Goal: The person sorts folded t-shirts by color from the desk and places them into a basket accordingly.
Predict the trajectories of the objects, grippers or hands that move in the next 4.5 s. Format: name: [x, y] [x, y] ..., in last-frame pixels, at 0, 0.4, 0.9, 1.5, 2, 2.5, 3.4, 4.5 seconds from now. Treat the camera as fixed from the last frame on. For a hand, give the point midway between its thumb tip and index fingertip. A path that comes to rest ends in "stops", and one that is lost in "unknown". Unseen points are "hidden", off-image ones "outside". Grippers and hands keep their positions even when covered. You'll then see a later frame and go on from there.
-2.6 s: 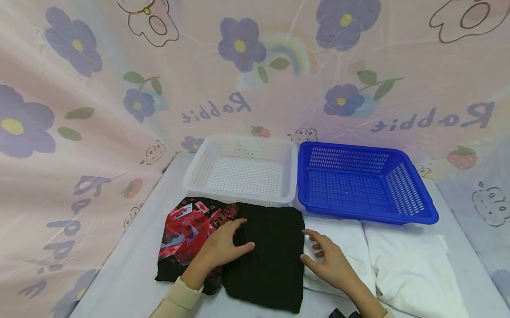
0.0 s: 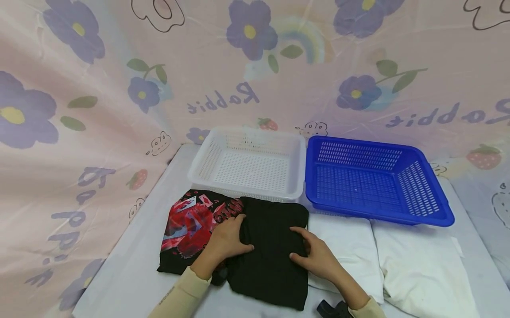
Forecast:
plain black folded t-shirt: [270, 253] [270, 253] [270, 253] [270, 253] [270, 251] [272, 253] [273, 260] [274, 241]
left hand: [252, 232] [256, 234] [246, 229] [252, 229] [253, 234] [262, 239] [265, 246] [261, 225]
right hand: [292, 244] [292, 242] [293, 243] [293, 244] [290, 243] [287, 242] [287, 249] [288, 228]

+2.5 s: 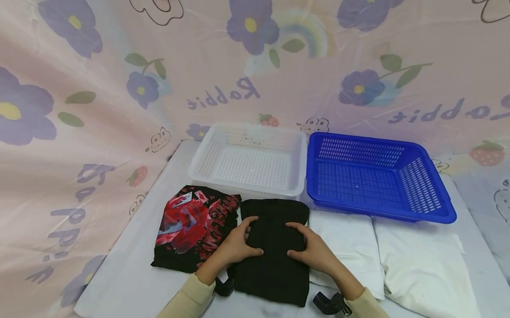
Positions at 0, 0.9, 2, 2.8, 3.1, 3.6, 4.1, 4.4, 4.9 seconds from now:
plain black folded t-shirt: [273, 250] [274, 257] [275, 238] [269, 164] [266, 147] [259, 155] [256, 163] stops
left hand: [263, 236] [266, 244] [262, 223] [256, 143] [254, 126] [249, 136] [246, 151] [246, 155] [247, 165]
right hand: [288, 239] [289, 246] [289, 225] [288, 147] [283, 130] [274, 140] [271, 155] [270, 161] [271, 168]

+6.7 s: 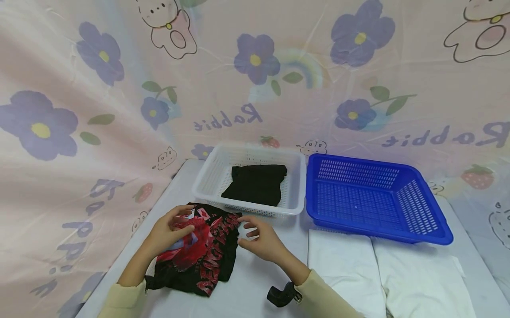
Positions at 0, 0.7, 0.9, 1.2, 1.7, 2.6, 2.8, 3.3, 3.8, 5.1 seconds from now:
black folded t-shirt with red print: [197, 248] [197, 248] [199, 248] [199, 248] [201, 249] [200, 242] [202, 231] [229, 185] [250, 165] [254, 177]
left hand: [194, 218] [178, 234] [180, 236] [184, 237] [189, 238] [184, 227] [183, 220] [210, 182] [234, 154] [241, 169]
right hand: [240, 232] [229, 249] [225, 250] [222, 248] [224, 244] [224, 235] [229, 226] [258, 178] [275, 157] [274, 177]

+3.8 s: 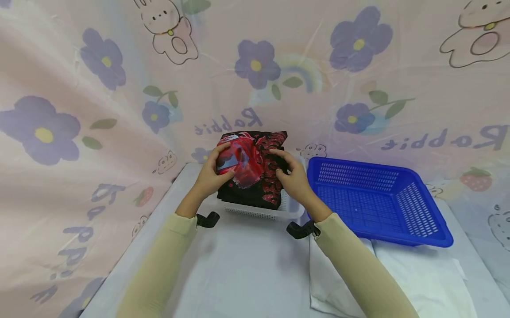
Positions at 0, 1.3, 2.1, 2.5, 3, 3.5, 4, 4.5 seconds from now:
black folded t-shirt with red print: [251, 169] [255, 181] stops
left hand: [234, 157] [241, 172] [241, 177] [240, 175] [234, 168] [237, 177] [247, 195] [267, 222]
right hand: [276, 160] [274, 180] [275, 184] [275, 183] [276, 182] [287, 187] [306, 198] [329, 219]

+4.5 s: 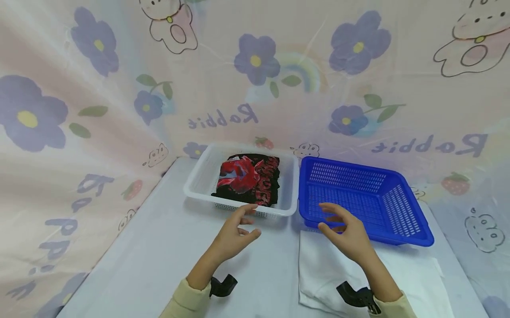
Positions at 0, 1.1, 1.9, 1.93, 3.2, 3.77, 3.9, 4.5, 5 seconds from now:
white folded t-shirt: [333, 271] [333, 271] [332, 268] [332, 268] [337, 267] [349, 245] [353, 235] [360, 211] [354, 193]
left hand: [262, 219] [304, 258] [317, 265] [318, 265] [324, 271] [327, 247] [330, 240] [343, 209] [343, 193]
right hand: [322, 217] [356, 262] [346, 264] [346, 264] [350, 272] [361, 254] [367, 248] [379, 219] [376, 198]

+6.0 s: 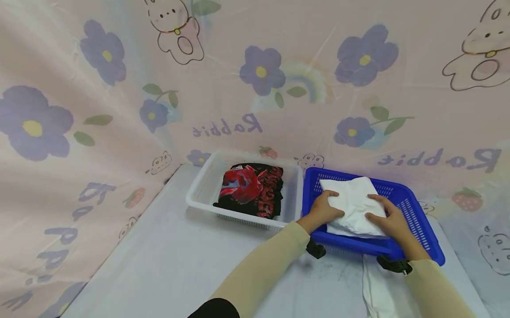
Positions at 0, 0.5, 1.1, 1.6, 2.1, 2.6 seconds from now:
white folded t-shirt: [354, 207] [351, 214] stops
left hand: [347, 205] [344, 215] [339, 220] [340, 215] [345, 204] [370, 226]
right hand: [373, 205] [364, 215] [363, 222] [368, 220] [378, 214] [407, 243]

